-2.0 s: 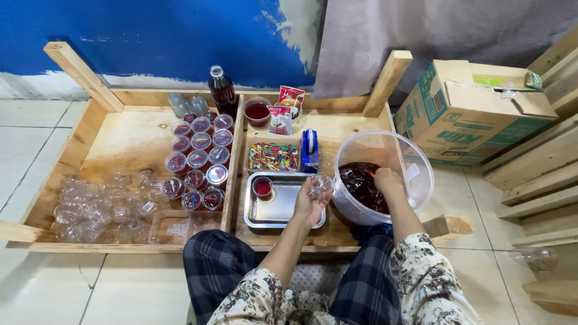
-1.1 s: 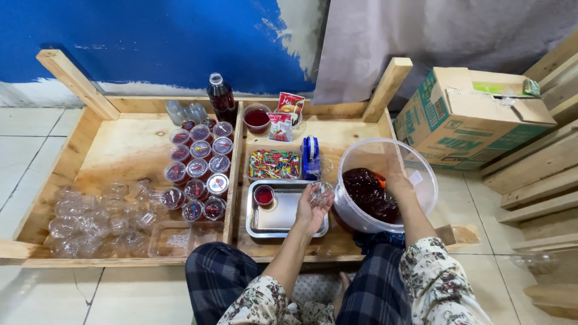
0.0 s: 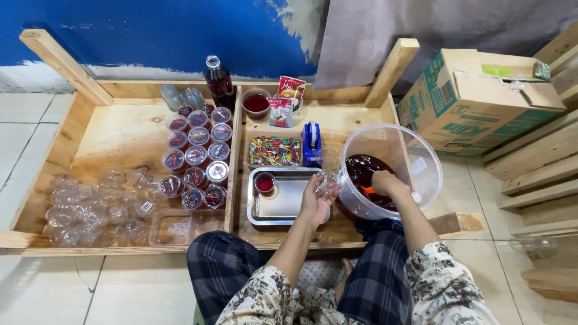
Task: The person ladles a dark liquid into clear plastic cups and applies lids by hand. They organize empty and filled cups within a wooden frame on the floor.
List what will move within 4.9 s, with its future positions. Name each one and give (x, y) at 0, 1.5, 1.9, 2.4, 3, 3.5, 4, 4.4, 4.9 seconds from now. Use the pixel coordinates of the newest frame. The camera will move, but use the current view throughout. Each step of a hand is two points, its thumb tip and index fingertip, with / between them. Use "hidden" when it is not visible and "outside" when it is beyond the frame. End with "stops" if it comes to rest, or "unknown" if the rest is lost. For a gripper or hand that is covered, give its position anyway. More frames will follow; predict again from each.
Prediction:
orange plastic ladle: (368, 190) (365, 186) (362, 178) (376, 174) (381, 181) (352, 189) (352, 188) (385, 178) (374, 194)
right hand: (376, 187)/(375, 188) (371, 186)/(371, 187) (370, 180)/(365, 175) (402, 182)/(397, 176) (429, 195)/(416, 187) (387, 207)/(378, 192) (384, 221)/(374, 198) (421, 209)/(415, 192) (379, 190)/(374, 189)

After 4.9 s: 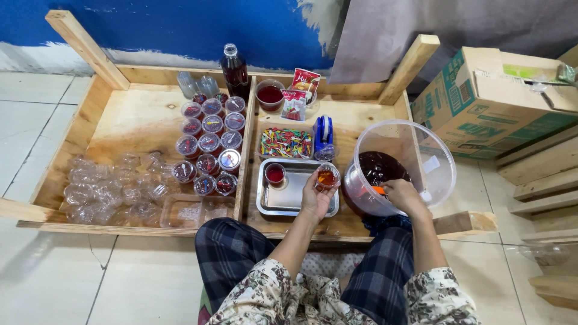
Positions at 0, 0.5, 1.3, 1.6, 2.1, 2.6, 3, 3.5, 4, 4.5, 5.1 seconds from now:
orange plastic ladle: (378, 190) (392, 183) (368, 181) (369, 178) (369, 175) (371, 176) (396, 178) (401, 174) (383, 163) (330, 186) (330, 204)
clear plastic cup with hinged lid: (327, 178) (329, 181) (331, 178) (330, 177) (332, 177) (333, 177) (333, 176) (333, 175) (324, 178) (303, 191) (310, 203)
left hand: (315, 171)/(322, 174) (320, 174)/(327, 174) (319, 168)/(327, 171) (319, 169)/(327, 171) (321, 168)/(329, 171) (322, 168)/(329, 171) (324, 170)/(330, 170) (324, 169)/(330, 170) (314, 172)/(320, 171) (291, 184)/(297, 186) (298, 196)/(304, 196)
right hand: (385, 187)/(379, 186) (432, 189)/(422, 184) (407, 191)/(397, 180) (402, 191)/(391, 180) (400, 194)/(389, 184) (402, 193)/(393, 182) (433, 205)/(432, 187) (416, 215)/(417, 195) (396, 209)/(397, 191) (344, 208)/(338, 199) (331, 199)/(333, 182)

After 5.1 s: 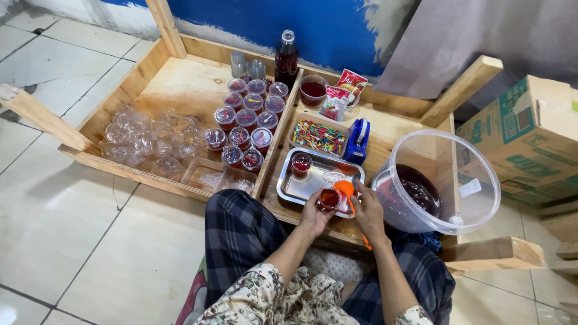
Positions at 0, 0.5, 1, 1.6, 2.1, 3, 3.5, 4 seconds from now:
orange plastic ladle: (350, 200) (358, 215) (358, 208) (357, 209) (355, 207) (352, 193) stops
clear plastic cup with hinged lid: (329, 199) (353, 181) (392, 159) (404, 154) (382, 159) (341, 202) (340, 203) (347, 207)
left hand: (319, 188)/(324, 192) (345, 167)/(349, 169) (390, 142)/(385, 142) (405, 137)/(396, 136) (376, 142)/(378, 146) (337, 184)/(339, 187) (340, 197)/(337, 187) (349, 200)/(346, 188)
right hand: (352, 197)/(357, 180) (361, 199)/(359, 190) (362, 200)/(360, 199) (360, 200)/(360, 201) (359, 200)/(356, 200) (355, 203)/(350, 195) stops

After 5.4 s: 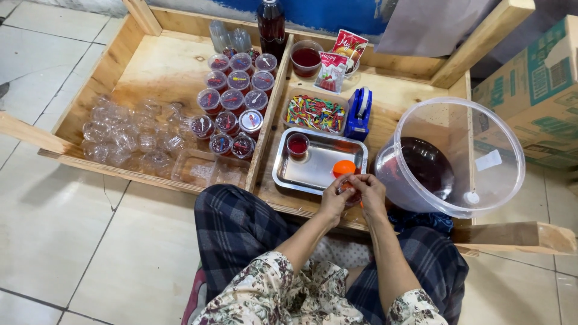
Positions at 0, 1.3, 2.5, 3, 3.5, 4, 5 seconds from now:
clear plastic cup with hinged lid: (350, 191) (345, 186) (345, 186) (340, 186) (338, 186) (329, 183) (292, 140)
left hand: (356, 188)/(351, 172) (342, 176)/(338, 164) (344, 178)/(341, 166) (337, 179)/(333, 171) (337, 181)/(332, 172) (329, 178)/(325, 170) (286, 136)/(281, 133)
right hand: (349, 175)/(353, 176) (345, 183)/(347, 171) (353, 175)/(350, 176) (344, 179)/(343, 174) (337, 180)/(340, 173) (333, 178)/(334, 170) (329, 138)/(326, 131)

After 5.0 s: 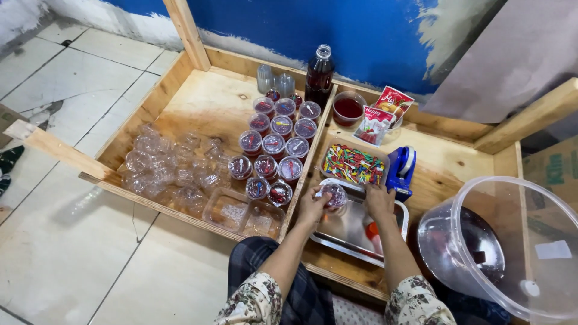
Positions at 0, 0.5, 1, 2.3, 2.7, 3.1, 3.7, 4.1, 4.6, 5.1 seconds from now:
tiny plastic spoon: hidden hidden (370, 192) (336, 198) stops
left hand: (328, 193)/(320, 187) (332, 197)/(325, 189) (331, 205)/(324, 197) (330, 198)/(322, 192) (331, 199)/(322, 193) (329, 201)/(321, 194) (328, 201)/(319, 194) (332, 203)/(322, 196) stops
right hand: (366, 194)/(363, 186) (374, 185)/(370, 176) (368, 196)/(370, 183) (356, 189)/(348, 179) (361, 184)/(361, 174) (371, 173)/(377, 162) (370, 174)/(371, 168) (359, 190)/(356, 183) (357, 188)/(358, 177) (361, 182)/(365, 168)

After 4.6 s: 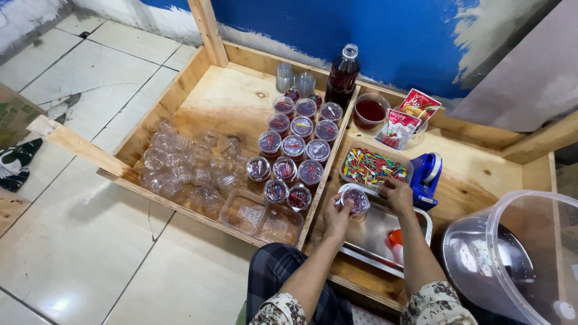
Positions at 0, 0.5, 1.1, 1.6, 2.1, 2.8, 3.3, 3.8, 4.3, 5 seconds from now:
clear plastic cup with hinged lid: (354, 203) (355, 203) (347, 209) (326, 206) (282, 214) (245, 215) (244, 214) (245, 213) (242, 215) (244, 222)
tiny plastic spoon: (355, 200) (356, 200) (348, 206) (326, 203) (282, 210) (245, 213) (244, 211) (245, 211) (242, 212) (245, 220)
left hand: (351, 201)/(341, 194) (352, 201)/(344, 194) (346, 203)/(335, 197) (326, 200)/(317, 192) (285, 210)/(277, 200) (234, 208)/(232, 205) (234, 215)/(229, 203) (235, 217)/(235, 210) (236, 217)/(230, 199) (230, 192)/(213, 175)
right hand: (375, 188)/(377, 177) (382, 182)/(387, 169) (357, 213)/(358, 198) (329, 210)/(333, 195) (286, 218)/(292, 203) (256, 210)/(254, 196) (253, 209)/(248, 203) (260, 209)/(248, 203) (253, 212)/(248, 206) (238, 170)/(234, 158)

